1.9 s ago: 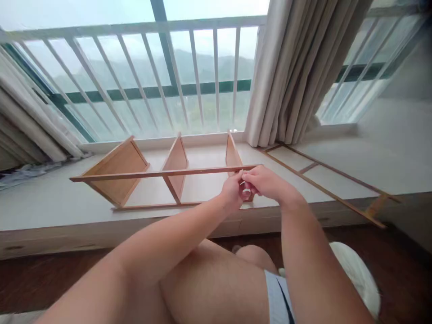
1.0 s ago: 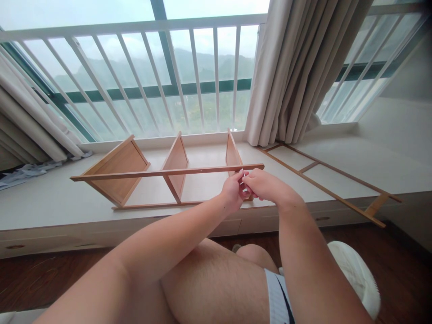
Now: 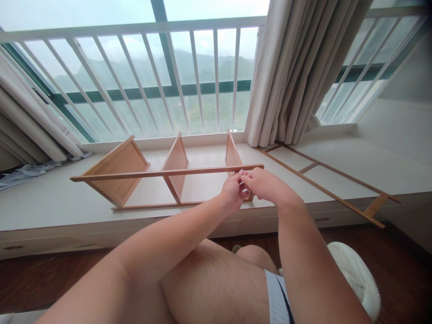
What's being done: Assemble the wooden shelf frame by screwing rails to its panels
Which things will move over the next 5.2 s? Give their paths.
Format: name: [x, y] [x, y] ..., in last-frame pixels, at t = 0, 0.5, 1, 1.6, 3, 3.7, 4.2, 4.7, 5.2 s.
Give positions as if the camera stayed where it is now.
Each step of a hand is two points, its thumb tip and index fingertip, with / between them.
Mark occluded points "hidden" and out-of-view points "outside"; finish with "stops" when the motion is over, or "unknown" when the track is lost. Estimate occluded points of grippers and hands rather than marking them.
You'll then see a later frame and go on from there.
left hand: [245, 170]/[247, 176] [244, 171]/[248, 176] [243, 170]/[247, 176] [244, 171]/[248, 175] [240, 175]/[248, 186] [245, 174]/[252, 190] [247, 176]/[256, 187] [247, 175]/[259, 186] [247, 174]/[255, 184]
right hand: [243, 177]/[245, 186] [245, 178]/[248, 189] [245, 179]/[248, 189] [245, 179]/[249, 190] [245, 183]/[248, 191] stops

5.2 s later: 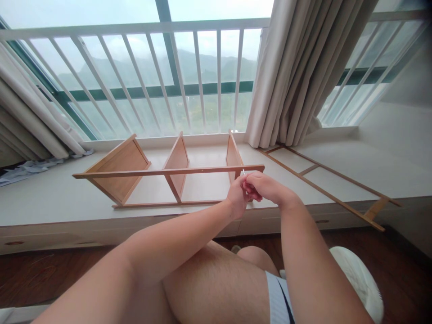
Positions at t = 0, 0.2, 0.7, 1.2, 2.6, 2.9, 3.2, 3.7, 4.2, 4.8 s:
left hand: [249, 175]/[256, 184] [249, 175]/[258, 182] [247, 173]/[256, 184] [245, 173]/[252, 176] [249, 171]/[255, 176] [249, 170]/[253, 178] [249, 169]/[254, 178] [244, 167]/[258, 181] [251, 168]/[257, 184] [249, 170]/[255, 183]
right hand: [246, 184]/[250, 189] [246, 185]/[250, 189] [245, 182]/[249, 189] [242, 178]/[240, 187] [244, 177]/[250, 181] [243, 176]/[253, 181] [243, 175]/[252, 181] [245, 171]/[250, 188] [246, 172]/[247, 189] [246, 177]/[248, 187]

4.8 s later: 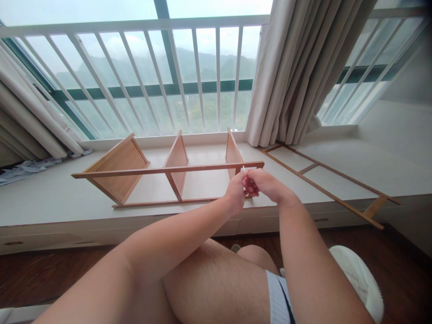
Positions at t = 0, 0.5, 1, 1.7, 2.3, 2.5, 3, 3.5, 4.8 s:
small metal hex key: [244, 170] [244, 171] [244, 171] [244, 170] [244, 171] [244, 171] [243, 172] [244, 171] [265, 176]
left hand: [249, 169]/[255, 182] [250, 169]/[253, 180] [246, 167]/[253, 183] [246, 168]/[246, 172] [246, 168]/[246, 172] [247, 168]/[246, 173] [247, 168]/[246, 172] [246, 168]/[247, 171] [237, 191]/[228, 193]
right hand: [245, 176]/[247, 186] [245, 177]/[248, 186] [245, 176]/[246, 186] [243, 174]/[243, 182] [243, 176]/[247, 181] [243, 175]/[246, 182] [243, 176]/[246, 183] [243, 175]/[242, 184] [269, 163]/[269, 171]

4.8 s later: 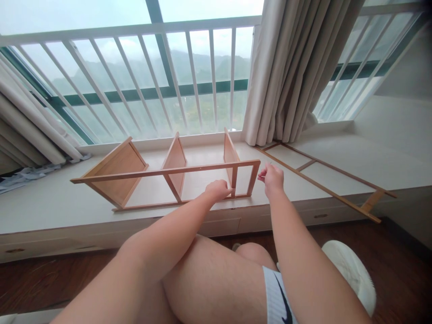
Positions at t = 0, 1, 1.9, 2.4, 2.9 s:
left hand: [235, 190]/[227, 193] [238, 191]/[235, 195] [230, 204]/[232, 202] [230, 204]/[232, 201] [236, 200]/[234, 200]
right hand: [265, 162]/[266, 169] [251, 174]/[248, 176] [242, 183]/[244, 187] [241, 185]/[244, 189] [243, 180]/[244, 188]

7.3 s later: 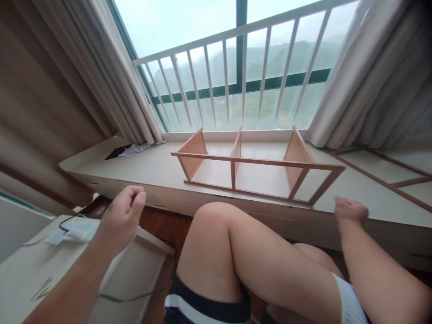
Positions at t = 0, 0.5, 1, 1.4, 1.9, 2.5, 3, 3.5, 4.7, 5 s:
left hand: [145, 198]/[146, 202] [301, 205]/[299, 208] [300, 205]/[295, 209] [305, 206]/[301, 209] [305, 205]/[301, 211] [299, 205]/[296, 209] [286, 198]/[285, 195] [286, 201]/[287, 199] [305, 190]/[300, 193] [306, 191]/[301, 193]

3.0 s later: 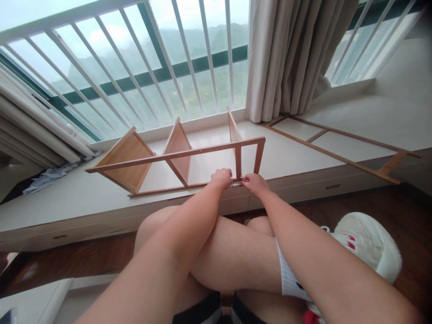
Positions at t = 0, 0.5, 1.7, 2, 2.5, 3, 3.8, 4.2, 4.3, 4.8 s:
small metal hex key: [244, 180] [245, 182] [249, 181] [248, 181] [249, 181] [249, 181] [249, 180] [250, 181] [250, 181] [264, 180]
wooden shelf frame with three panels: [175, 157] [175, 159] [178, 157] [179, 156] [179, 156] [178, 157] [179, 158] [179, 158] [179, 158] [191, 159]
small metal screw: [240, 180] [242, 182] [246, 181] [246, 181] [247, 181] [246, 181] [246, 181] [248, 182] [247, 181] [261, 179]
left hand: [233, 182]/[232, 178] [233, 184]/[234, 182] [246, 169]/[244, 172] [246, 169]/[244, 172] [246, 170]/[244, 172] [247, 170]/[244, 173] [240, 182]/[241, 181] [242, 185]/[243, 181] [243, 184]/[243, 180] [258, 181]/[257, 178]
right hand: [242, 182]/[243, 184] [244, 183]/[246, 185] [247, 182]/[250, 182] [248, 181]/[249, 182] [248, 181]/[250, 183] [247, 182]/[251, 184] [247, 182]/[249, 185] [248, 183]/[250, 187] [249, 183]/[250, 187] [263, 182]/[263, 185]

